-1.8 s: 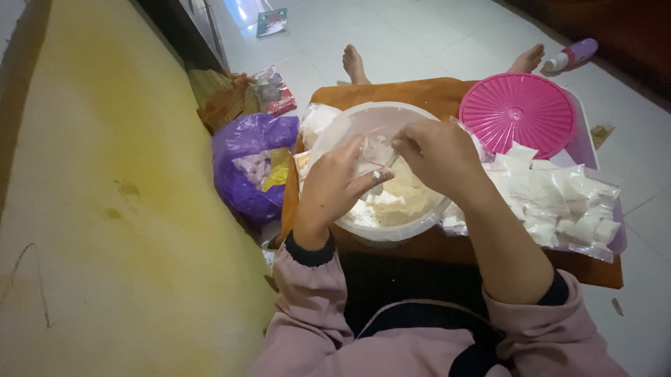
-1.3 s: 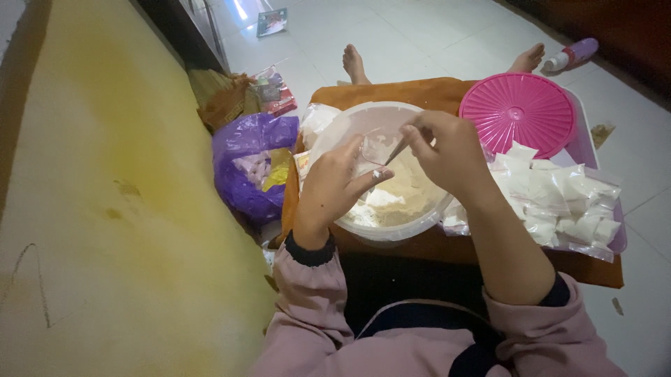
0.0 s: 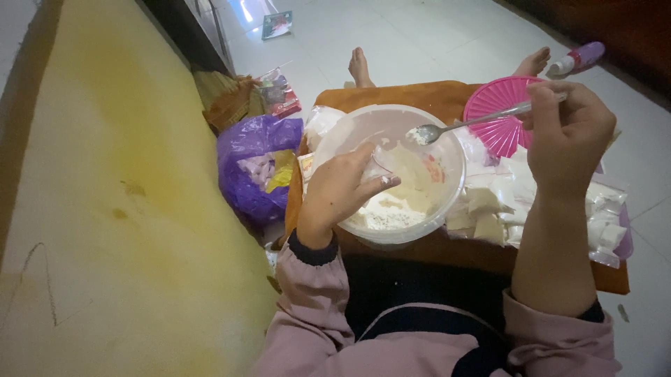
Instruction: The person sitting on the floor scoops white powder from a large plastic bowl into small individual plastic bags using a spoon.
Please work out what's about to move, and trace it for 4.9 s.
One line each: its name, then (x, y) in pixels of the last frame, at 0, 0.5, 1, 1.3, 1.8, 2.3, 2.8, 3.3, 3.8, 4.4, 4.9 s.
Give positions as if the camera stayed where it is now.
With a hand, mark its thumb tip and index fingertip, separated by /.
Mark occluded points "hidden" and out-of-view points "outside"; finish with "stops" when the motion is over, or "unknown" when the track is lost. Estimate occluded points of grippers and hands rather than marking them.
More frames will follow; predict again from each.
long metal spoon: (482, 119) (467, 125) (433, 157) (462, 120) (398, 154) (397, 159) (402, 153) (414, 143) (473, 123) (436, 150) (458, 123)
left hand: (393, 181)/(377, 146) (393, 182)/(379, 143) (393, 172)/(379, 142) (383, 159)/(370, 148) (393, 166)/(370, 162) (395, 165)/(369, 164) (393, 165)/(367, 163) (393, 165)/(366, 166) (394, 178)/(378, 140) (391, 176)/(378, 143) (387, 162)/(369, 151)
right hand: (546, 83)/(537, 87) (531, 89)/(518, 89) (460, 150)/(471, 151) (524, 118)/(519, 120) (404, 134)/(408, 142) (402, 144)/(402, 146) (417, 123)/(411, 132) (449, 108)/(440, 114) (538, 87)/(529, 88) (469, 128)/(470, 133) (518, 112)/(508, 114)

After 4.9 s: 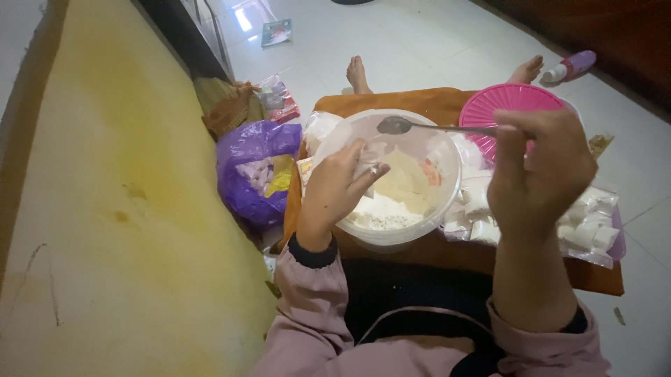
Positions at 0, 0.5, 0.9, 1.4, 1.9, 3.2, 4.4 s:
long metal spoon: (453, 129) (396, 159) (393, 166) (399, 160) (402, 158) (405, 159) (467, 133)
right hand: (510, 118)/(500, 120) (400, 140)/(404, 145) (400, 147)/(401, 154) (411, 135)/(409, 138) (416, 131)/(412, 138) (429, 125)/(420, 131) (537, 113)/(524, 113)

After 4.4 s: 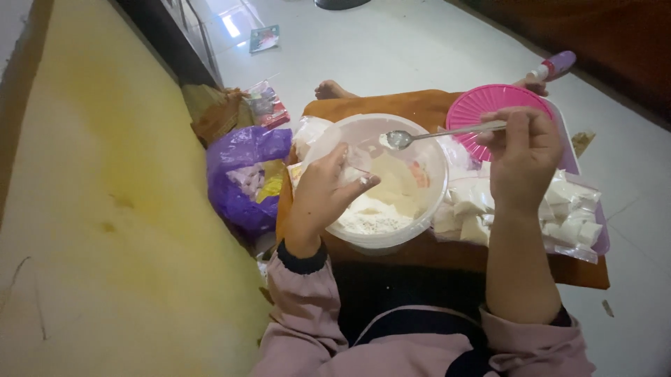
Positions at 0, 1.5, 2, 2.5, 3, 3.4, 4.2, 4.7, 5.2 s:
long metal spoon: (451, 132) (432, 151) (405, 140) (389, 152) (387, 155) (379, 159) (373, 136) (390, 133) (433, 80)
small clear plastic bag: (354, 168) (356, 158) (352, 153) (351, 145) (344, 132) (339, 122) (336, 135) (336, 137) (357, 144)
left hand: (374, 179)/(349, 158) (369, 165)/(356, 160) (370, 160)/(352, 148) (369, 154)/(346, 140) (358, 146)/(350, 127) (352, 131)/(345, 103) (356, 142)/(353, 128) (356, 143)/(352, 127) (372, 164)/(351, 126)
right hand: (517, 110)/(505, 111) (500, 136)/(497, 140) (431, 122)/(427, 120) (399, 132)/(393, 126) (400, 134)/(394, 128) (388, 137)/(386, 135) (389, 114)/(387, 112) (423, 93)/(420, 96) (488, 25)/(482, 25)

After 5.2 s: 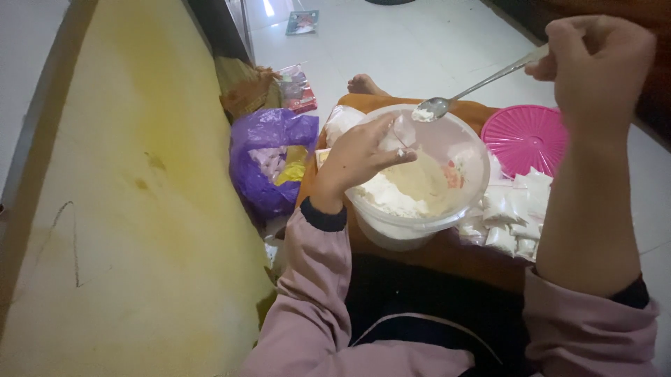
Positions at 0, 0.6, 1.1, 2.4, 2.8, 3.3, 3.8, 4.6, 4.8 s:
long metal spoon: (488, 81) (435, 113) (456, 113) (402, 141) (410, 134) (415, 132) (482, 105) (451, 119) (448, 126)
small clear plastic bag: (398, 135) (388, 132) (385, 128) (386, 122) (386, 123) (382, 127) (382, 136) (387, 139) (382, 132)
left hand: (412, 157)/(393, 117) (407, 137)/(396, 135) (390, 128)/(393, 138) (405, 137)/(395, 126) (406, 138)/(396, 125) (403, 141)/(391, 132) (398, 147)/(376, 117) (403, 150)/(390, 140) (403, 141)/(394, 133)
right hand: (559, 31)/(552, 30) (451, 93)/(463, 84) (472, 105)/(483, 114) (414, 118)/(415, 124) (428, 99)/(423, 114) (437, 93)/(427, 107) (543, 74)/(529, 72) (492, 90)/(474, 107) (478, 114)/(459, 119)

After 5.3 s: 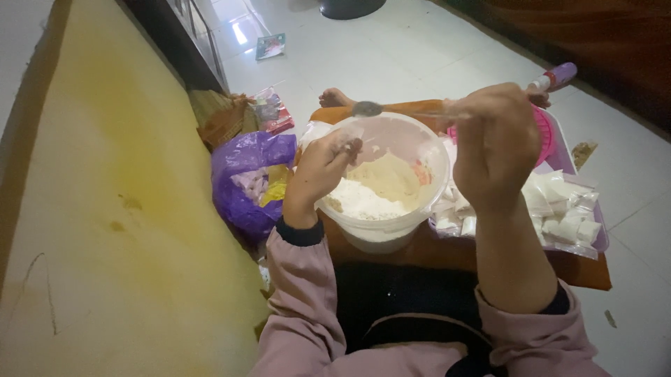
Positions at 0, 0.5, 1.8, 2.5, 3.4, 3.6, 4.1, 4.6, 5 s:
long metal spoon: (419, 113) (380, 129) (374, 159) (382, 148) (441, 124) (444, 121) (428, 131) (405, 151) (451, 121)
small clear plastic bag: (349, 142) (348, 143) (350, 147) (349, 147) (353, 150) (360, 151) (359, 152) (357, 146) (351, 137)
left hand: (347, 151)/(360, 150) (364, 151)/(358, 147) (370, 158)/(356, 152) (369, 157)/(355, 154) (370, 163)/(358, 143) (372, 167)/(358, 136) (373, 170)/(353, 136) (358, 148)/(361, 155) (358, 142)/(356, 129)
right hand: (469, 105)/(450, 111) (401, 113)/(394, 115) (388, 132)/(386, 140) (401, 112)/(393, 123) (505, 96)/(491, 100) (516, 92)/(500, 96) (464, 112)/(461, 105) (429, 152)/(432, 155) (522, 118)/(520, 117)

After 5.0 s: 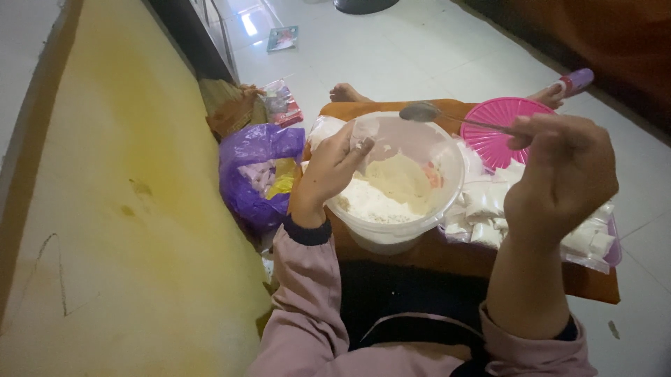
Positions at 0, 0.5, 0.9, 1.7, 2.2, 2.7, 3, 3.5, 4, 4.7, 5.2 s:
long metal spoon: (470, 123) (409, 123) (391, 146) (385, 156) (386, 155) (398, 137) (448, 145) (459, 146) (451, 137) (423, 154) (401, 139)
small clear plastic bag: (364, 134) (352, 130) (356, 128) (355, 133) (355, 133) (355, 135) (356, 139) (362, 146) (371, 152) (369, 146) (356, 135)
left hand: (371, 140)/(369, 126) (345, 127)/(361, 120) (365, 137)/(366, 127) (369, 147)/(359, 130) (365, 147)/(358, 130) (366, 150)/(360, 134) (373, 153)/(349, 122) (379, 163)/(362, 131) (383, 170)/(370, 138) (383, 159)/(373, 150) (363, 139)/(371, 139)
right hand: (545, 123)/(544, 122) (422, 108)/(414, 110) (393, 137)/(392, 143) (398, 134)/(394, 139) (402, 128)/(398, 135) (443, 105)/(435, 111) (503, 125)/(492, 123) (524, 126)/(513, 125) (527, 118)/(515, 117) (447, 152)/(448, 159) (416, 127)/(414, 126)

